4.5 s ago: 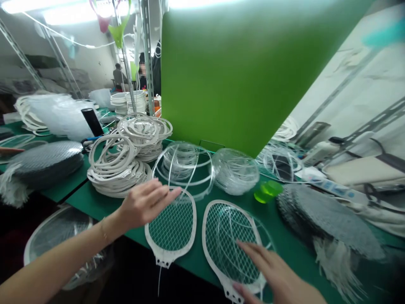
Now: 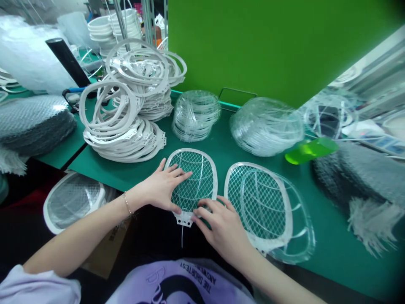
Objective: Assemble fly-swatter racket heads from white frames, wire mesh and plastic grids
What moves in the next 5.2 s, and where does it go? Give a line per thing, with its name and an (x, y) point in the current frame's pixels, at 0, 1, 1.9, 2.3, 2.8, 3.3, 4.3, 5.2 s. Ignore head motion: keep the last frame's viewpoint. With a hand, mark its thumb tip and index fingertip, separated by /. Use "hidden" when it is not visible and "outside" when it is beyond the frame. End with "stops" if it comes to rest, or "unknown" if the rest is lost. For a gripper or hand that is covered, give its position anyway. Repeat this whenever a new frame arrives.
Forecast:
clear plastic grid: (276, 213) (271, 214) (256, 204) (255, 203) (256, 204) (255, 205) (265, 200) (256, 203)
left hand: (182, 213)/(193, 173) (232, 210)/(241, 181) (276, 192)/(262, 170) (275, 193)/(264, 171) (280, 195)/(266, 171) (277, 194)/(262, 174) (263, 237)/(271, 194) (226, 209)/(246, 190)
right hand: (195, 213)/(195, 217) (290, 181)/(292, 180) (266, 168)/(261, 168) (264, 167)/(259, 168) (263, 167)/(257, 168) (259, 167)/(261, 167) (274, 248)/(271, 245) outside

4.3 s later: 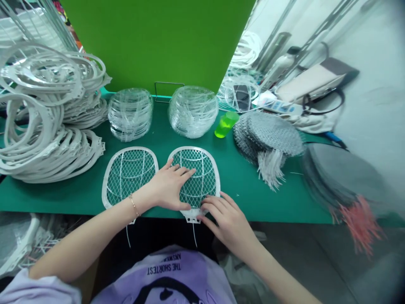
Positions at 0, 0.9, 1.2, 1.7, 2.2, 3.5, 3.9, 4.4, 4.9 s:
grey wire mesh with red lead: hidden hidden (347, 169) (357, 172) (367, 175) (191, 180) stops
left hand: (192, 207)/(196, 170) (158, 195)/(166, 173) (183, 220)/(196, 201) (174, 217)/(182, 208) (175, 215)/(183, 208) (171, 208)/(165, 180) (171, 209)/(175, 188) (171, 208)/(175, 186) (172, 211)/(179, 196)
right hand: (200, 213)/(200, 211) (387, 175)/outside (361, 176)/(386, 189) unknown

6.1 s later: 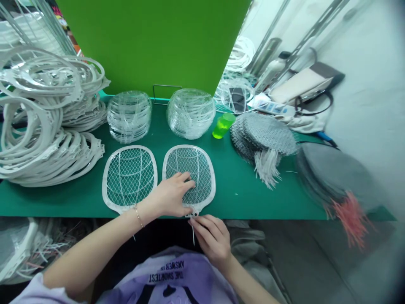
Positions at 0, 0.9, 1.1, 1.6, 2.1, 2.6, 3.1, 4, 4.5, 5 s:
left hand: (192, 209)/(194, 188) (188, 209)/(196, 187) (190, 207)/(196, 186) (194, 207)/(198, 185) (192, 210)/(197, 184) (192, 209)/(197, 184) (177, 207)/(189, 179) (133, 220)/(138, 214) (132, 220)/(141, 216) (134, 219)/(142, 216)
right hand: (197, 225)/(188, 219) (194, 228)/(185, 228) (193, 234)/(187, 230) (205, 226)/(199, 219) (198, 228)/(191, 221) (196, 228)/(190, 223) (201, 242)/(196, 230) (144, 225)/(133, 223) (149, 227)/(141, 226) (142, 229)/(147, 235)

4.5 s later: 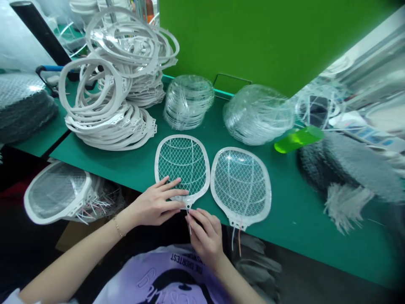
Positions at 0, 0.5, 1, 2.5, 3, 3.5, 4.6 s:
white racket frame with mesh: (182, 167) (182, 167) (182, 167) (238, 181) (235, 182) (244, 184) (213, 173)
white racket frame with mesh: (240, 184) (240, 184) (240, 184) (240, 184) (239, 186) (247, 187) (213, 175)
clear plastic grid: (182, 165) (182, 165) (182, 165) (238, 179) (235, 180) (244, 182) (213, 172)
clear plastic grid: (240, 182) (240, 182) (240, 182) (240, 182) (239, 184) (247, 186) (213, 173)
grey wire mesh with red lead: (240, 182) (240, 182) (240, 182) (240, 182) (239, 183) (247, 185) (213, 172)
left hand: (177, 208)/(185, 207) (177, 207)/(185, 206) (172, 216)/(185, 210) (222, 176)/(212, 161) (220, 176)/(218, 164) (244, 197)/(245, 173) (260, 180)/(252, 147)
right hand: (192, 221)/(186, 217) (190, 221)/(189, 227) (190, 237)/(185, 234) (283, 181)/(271, 171) (270, 183)/(269, 177) (251, 196)/(275, 174) (245, 167)/(244, 147)

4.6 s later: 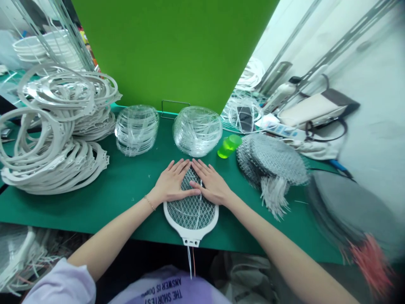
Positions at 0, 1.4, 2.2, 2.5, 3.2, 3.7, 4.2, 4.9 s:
small green bottle: (229, 146) (229, 146) (180, 233) (193, 208) (198, 164) (172, 151) (142, 159) (129, 206)
left hand: (200, 192)/(193, 162) (171, 207)/(176, 186) (169, 205)/(175, 187) (172, 209)/(175, 187) (185, 224)/(190, 199) (191, 217)/(191, 189) (189, 217)/(188, 197) (190, 217)/(199, 201)
right hand: (191, 182)/(189, 163) (193, 173)/(203, 151) (171, 231)/(171, 224) (186, 203)/(190, 199) (188, 161)/(193, 157) (163, 147)/(167, 141) (132, 158)/(135, 149) (117, 206)/(113, 197)

